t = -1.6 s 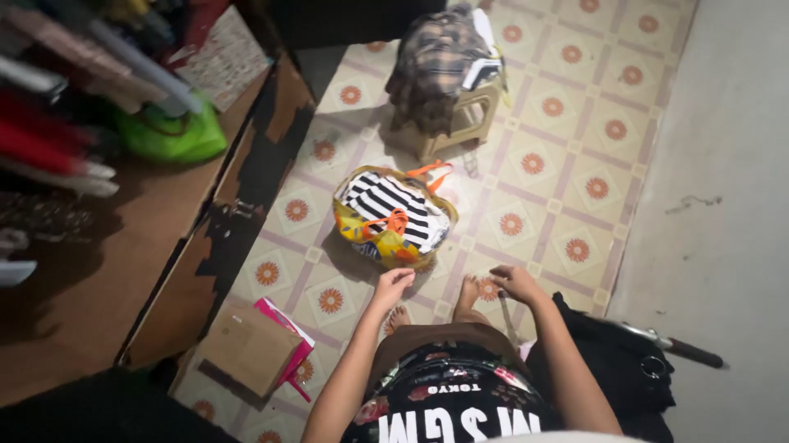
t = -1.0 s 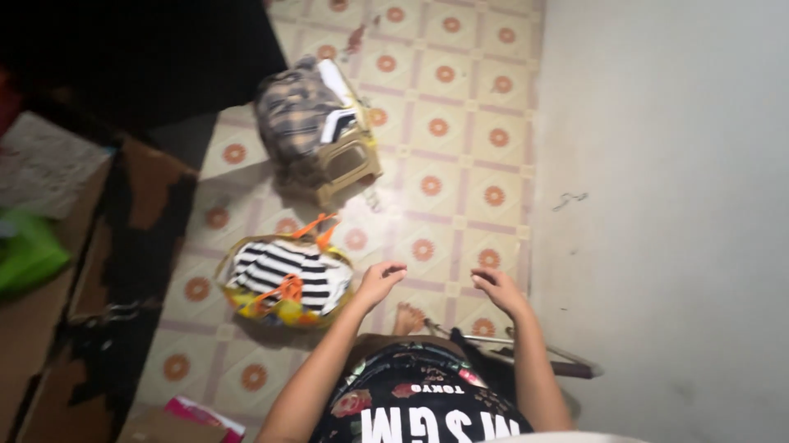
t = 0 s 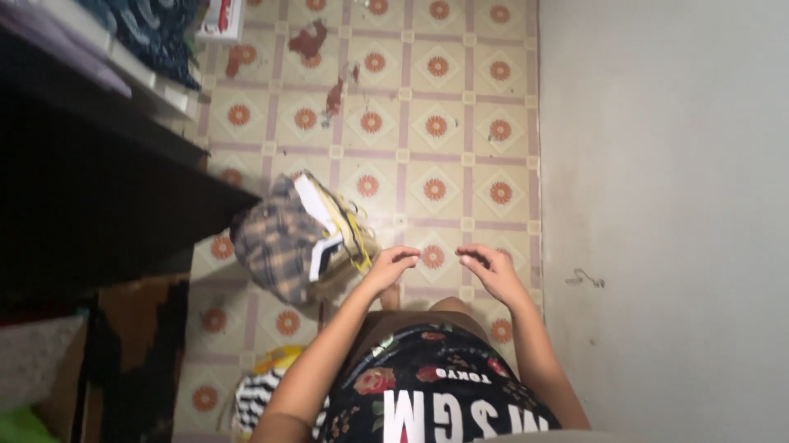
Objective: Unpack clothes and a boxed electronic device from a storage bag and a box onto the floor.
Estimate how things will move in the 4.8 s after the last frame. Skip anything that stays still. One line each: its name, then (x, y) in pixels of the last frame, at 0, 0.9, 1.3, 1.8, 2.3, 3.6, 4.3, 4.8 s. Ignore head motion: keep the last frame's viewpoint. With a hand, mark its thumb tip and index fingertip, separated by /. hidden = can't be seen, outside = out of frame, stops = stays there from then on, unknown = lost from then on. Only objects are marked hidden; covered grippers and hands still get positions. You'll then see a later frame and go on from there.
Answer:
purple and leopard-print Hello Kitty blanket: hidden outside outside outside outside outside (457, 58) (359, 79)
left hand: (415, 260)/(419, 253) outside outside outside outside outside outside outside
right hand: (464, 258)/(460, 250) outside outside outside outside outside outside outside

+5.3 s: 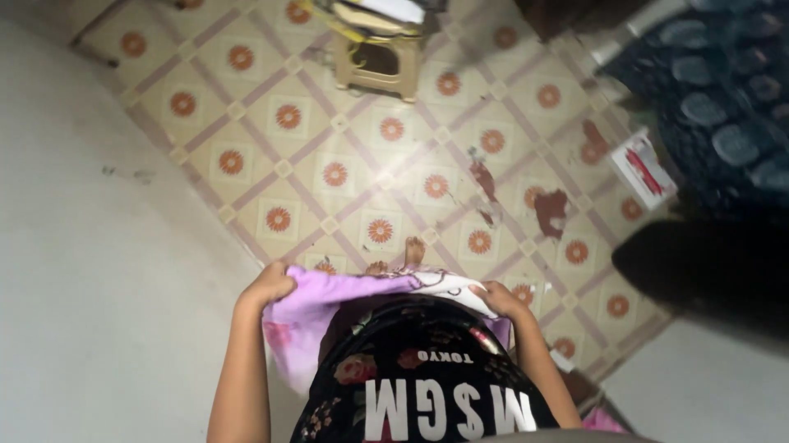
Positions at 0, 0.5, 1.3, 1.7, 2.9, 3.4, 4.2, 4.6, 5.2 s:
purple and leopard-print Hello Kitty blanket: (376, 287) (305, 223) (57, 28) outside outside outside outside outside outside
left hand: (287, 283)/(297, 277) (294, 252)/(307, 250) (82, 80)/(49, 33) outside outside outside outside outside outside
right hand: (471, 287)/(472, 293) (396, 199)/(402, 196) (157, 84)/(151, 81) outside outside outside outside outside (198, 8)/(203, 1)

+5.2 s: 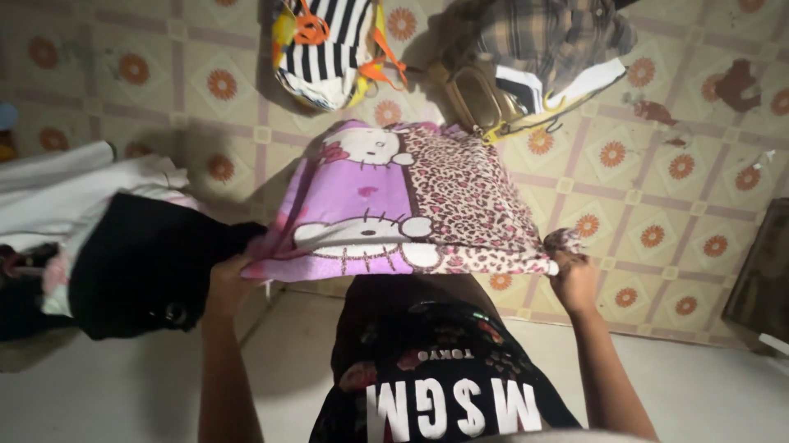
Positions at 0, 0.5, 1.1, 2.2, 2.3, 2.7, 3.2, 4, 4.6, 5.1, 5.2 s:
purple and leopard-print Hello Kitty blanket: (401, 203) (454, 254) (461, 198) (397, 45) (396, 45) (327, 33) (303, 52) (350, 87) (323, 83) (269, 105) (262, 120)
yellow storage bag with orange handles: (327, 52) (327, 52) (327, 52) (327, 52) (327, 52) (327, 52) (327, 52) (343, 17) (340, 16) (324, 55) (331, 68)
left hand: (268, 274)/(259, 257) (297, 267)/(302, 258) (346, 214)/(347, 199) (360, 78)/(369, 64) (349, 64)/(359, 79) (272, 55)/(280, 50) (240, 43)/(252, 20) (336, 80)/(328, 48) (272, 43)/(275, 43) (218, 15)/(219, 31) (229, 26)/(217, 29)
right hand: (550, 266)/(553, 259) (611, 295)/(605, 279) (561, 241)/(555, 233) (472, 56)/(463, 51) (471, 49)/(464, 49) (409, 64)/(411, 66) (340, 106)/(353, 90) (361, 61)/(372, 49) (353, 87)/(358, 100) (288, 160)/(291, 175) (274, 185)/(277, 197)

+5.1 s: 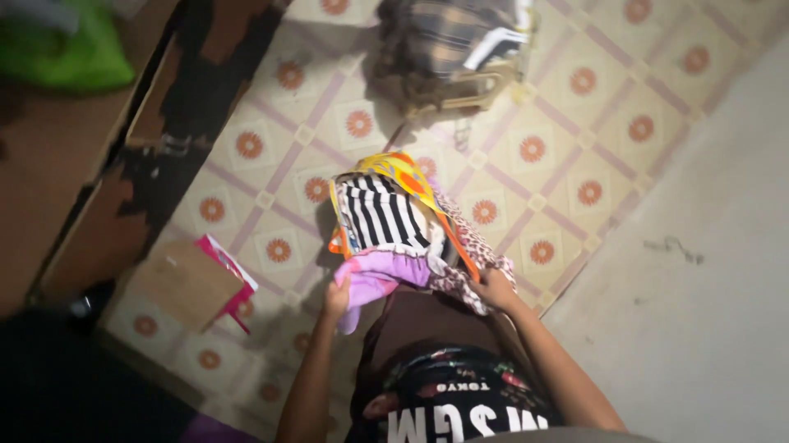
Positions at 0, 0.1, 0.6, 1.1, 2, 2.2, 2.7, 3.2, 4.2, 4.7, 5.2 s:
purple and leopard-print Hello Kitty blanket: (419, 273) (425, 282) (485, 263) (575, 231) (668, 147) (684, 153) (715, 127) outside outside outside outside
yellow storage bag with orange handles: (392, 212) (404, 211) (502, 189) (635, 162) (725, 112) (729, 115) (705, 139) stops
left hand: (347, 274)/(351, 278) (359, 272)/(354, 279) (493, 229)/(476, 229) (672, 162)/(648, 163) (781, 80)/(758, 81) (785, 86)/(785, 82) outside outside outside outside outside
right hand: (470, 283)/(479, 286) (484, 304)/(491, 306) (566, 310)/(565, 314) (692, 269)/(687, 280) outside outside outside outside outside (706, 48)/(702, 55) (723, 10)/(719, 11)

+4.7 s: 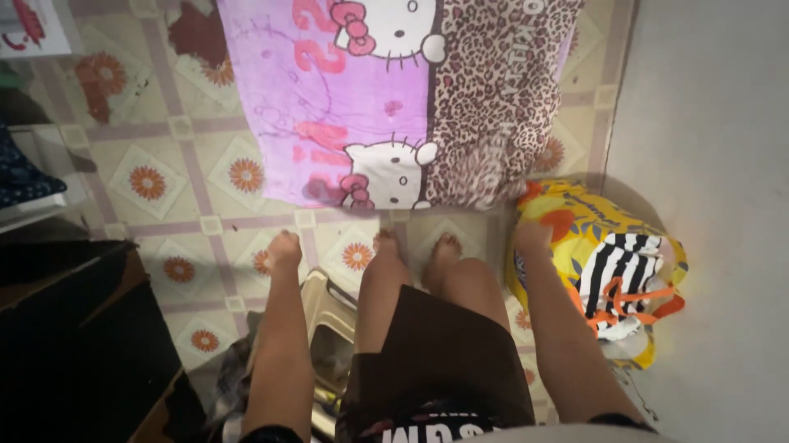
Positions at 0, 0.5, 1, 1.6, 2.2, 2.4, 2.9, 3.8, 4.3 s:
yellow storage bag with orange handles: (598, 265) (598, 265) (598, 265) (584, 287) (572, 287) (561, 283) (581, 285) stops
black-and-white striped garment: (620, 281) (620, 281) (620, 281) (620, 281) (567, 274) (575, 275) (547, 310) (521, 251) (476, 272)
left hand: (292, 238)/(292, 240) (421, 246)/(416, 247) (540, 325)/(539, 317) (558, 336)/(583, 310) (497, 319)/(482, 322) (479, 290)/(473, 298) (572, 292)/(552, 285) (524, 307)/(534, 264) (525, 314)/(538, 281)
right hand: (520, 232)/(522, 232) (495, 260)/(494, 250) (571, 325)/(573, 318) (568, 321)/(570, 311) (564, 329)/(572, 329) (588, 317)/(594, 332) (572, 349)/(558, 325) (675, 356)/(719, 334) (600, 299)/(592, 280)

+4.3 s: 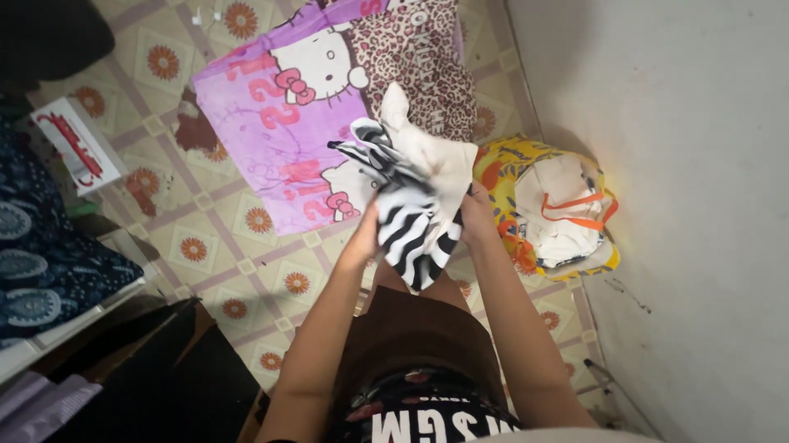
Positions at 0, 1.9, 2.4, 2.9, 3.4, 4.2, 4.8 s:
black-and-white striped garment: (413, 209) (435, 54) (422, 50) stops
white garment: (557, 207) (557, 207) (557, 207) (557, 207) (538, 191) (545, 207) (464, 262)
left hand: (385, 202)/(400, 186) (385, 158)/(372, 128) (437, 258)/(436, 244) (510, 242)/(506, 232) (518, 230)/(515, 224) (510, 237)/(503, 230) (436, 282)/(445, 239)
right hand: (450, 186)/(444, 178) outside (477, 235)/(476, 228) (528, 246)/(525, 244) (525, 230)/(547, 221) (505, 265)/(511, 250) (548, 248)/(565, 209)

